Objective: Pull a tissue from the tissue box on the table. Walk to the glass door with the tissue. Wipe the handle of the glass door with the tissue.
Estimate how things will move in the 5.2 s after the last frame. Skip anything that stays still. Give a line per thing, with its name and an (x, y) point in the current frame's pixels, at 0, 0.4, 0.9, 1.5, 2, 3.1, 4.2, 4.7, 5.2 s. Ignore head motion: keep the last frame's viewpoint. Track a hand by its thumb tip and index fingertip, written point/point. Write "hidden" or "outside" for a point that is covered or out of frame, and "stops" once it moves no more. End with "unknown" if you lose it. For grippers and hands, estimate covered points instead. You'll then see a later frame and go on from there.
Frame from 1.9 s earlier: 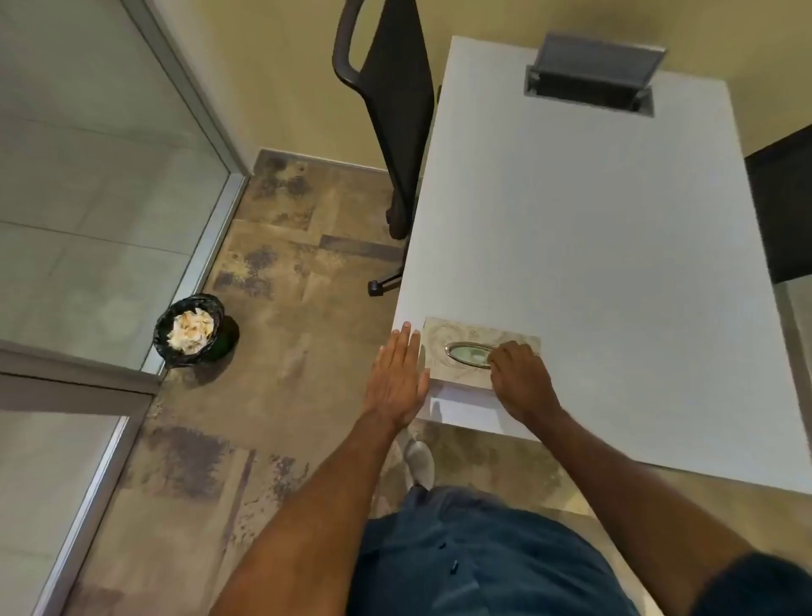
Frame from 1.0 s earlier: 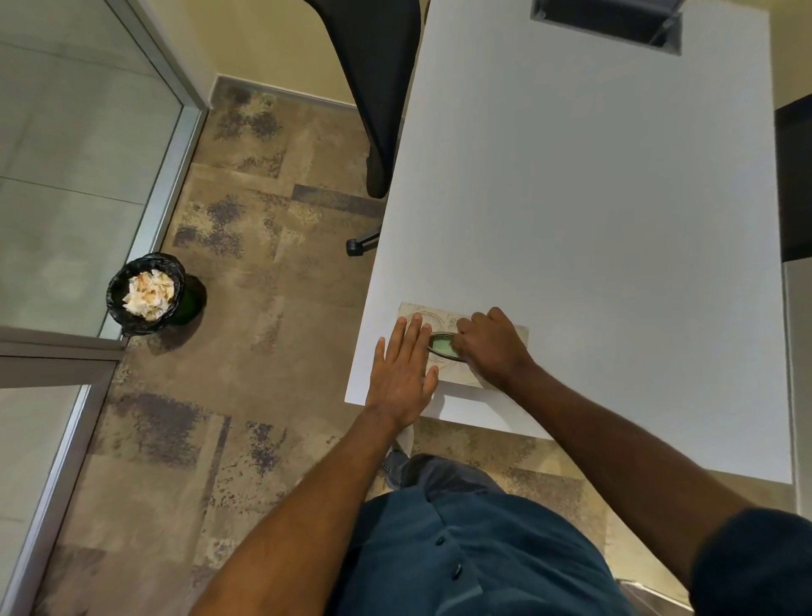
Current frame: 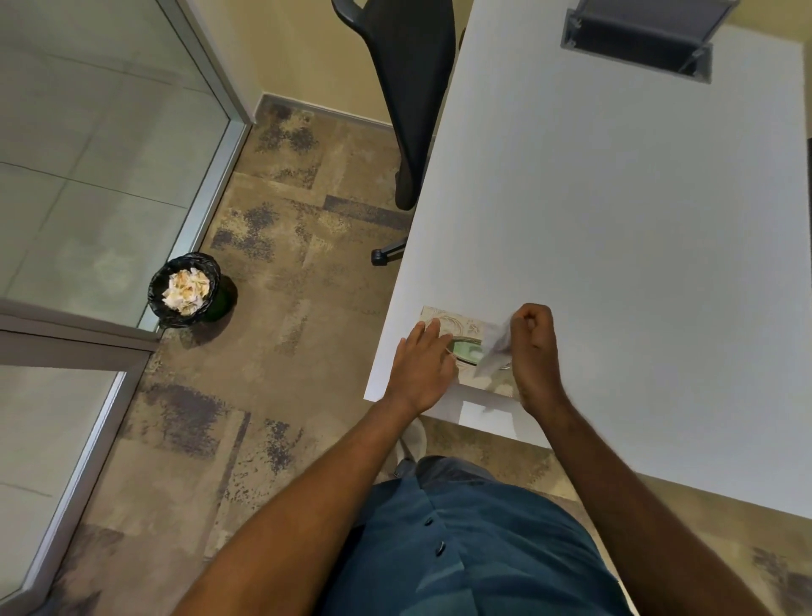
white paper tissue: (495, 349) (397, 342) outside outside outside outside outside outside outside
left hand: (447, 351)/(447, 332) (361, 333)/(371, 342) outside outside outside outside unknown
right hand: (516, 319)/(511, 319) (393, 294)/(387, 302) outside outside outside outside outside outside outside

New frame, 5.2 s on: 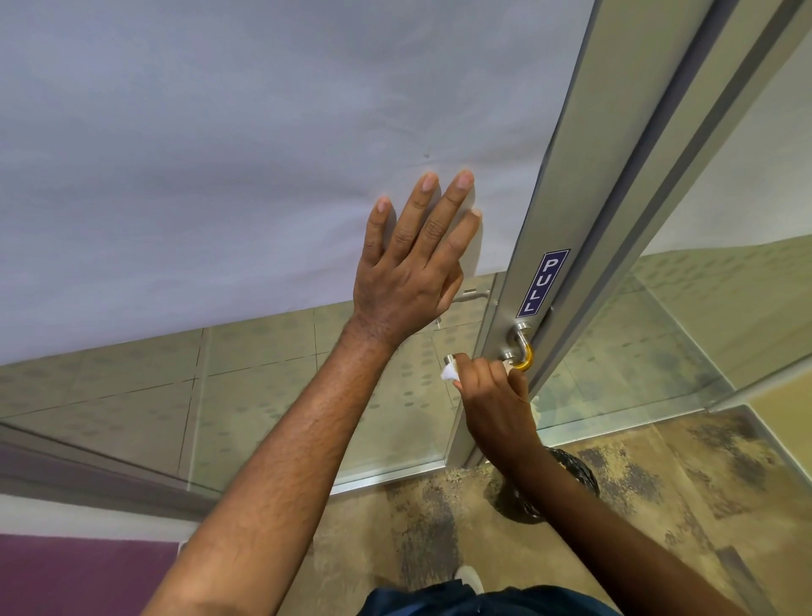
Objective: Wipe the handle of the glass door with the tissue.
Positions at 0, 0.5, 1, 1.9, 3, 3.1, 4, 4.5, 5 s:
white paper tissue: (452, 372) (446, 352) (454, 370) (458, 376) (470, 379) (469, 379) (479, 379) (491, 380) (526, 352)
right hand: (463, 381)/(465, 363) (446, 360)/(459, 370) (462, 367)/(481, 370) (473, 383)/(472, 370) (482, 367)/(486, 365) (475, 370)/(486, 370) (487, 372)/(494, 368) (499, 380)/(491, 370) (535, 374)/(527, 364)

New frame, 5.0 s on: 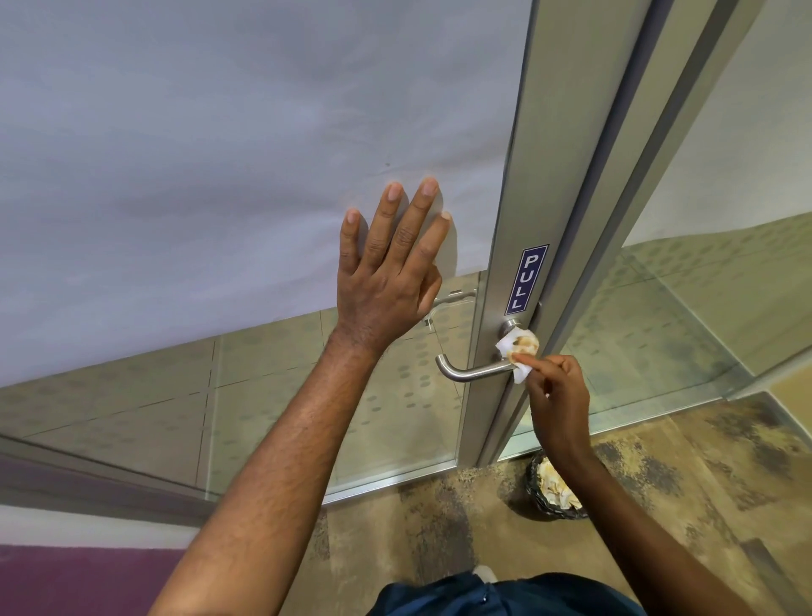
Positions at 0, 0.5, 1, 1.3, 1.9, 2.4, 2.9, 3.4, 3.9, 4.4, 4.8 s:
white paper tissue: (518, 349) (511, 341) (517, 355) (511, 355) (516, 358) (513, 360) (509, 346) (507, 349) (506, 360) (505, 361) (488, 370)
right hand: (527, 371)/(518, 362) (512, 342)/(519, 350) (521, 335)/(502, 343) (515, 349)/(510, 352) (520, 338)/(508, 351) (516, 348)/(504, 357) (509, 364)/(513, 340) (509, 364)/(510, 342) (516, 341)/(507, 347) (510, 348)/(513, 357) (503, 365)/(494, 355)

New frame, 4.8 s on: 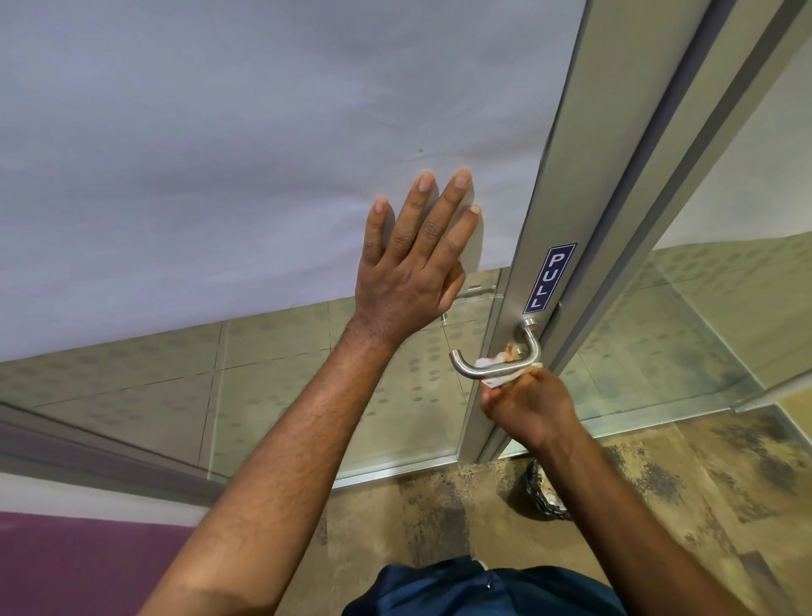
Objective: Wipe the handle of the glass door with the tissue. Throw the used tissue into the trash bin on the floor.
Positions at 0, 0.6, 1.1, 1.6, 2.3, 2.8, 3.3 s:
white paper tissue: (502, 368) (522, 348) (515, 359) (444, 365) (451, 356) (520, 370) (637, 402)
left hand: (440, 245)/(460, 196) (437, 246)/(458, 194) (439, 250)/(460, 192) (437, 249)/(461, 193) (430, 255)/(461, 198) (449, 260)/(465, 201) (573, 352)/(581, 306)
right hand: (517, 364)/(509, 353) (529, 357)/(532, 335) (491, 377)/(492, 360) (445, 370)/(457, 350) (454, 358)/(458, 356) (531, 360)/(521, 347) (648, 406)/(641, 398)

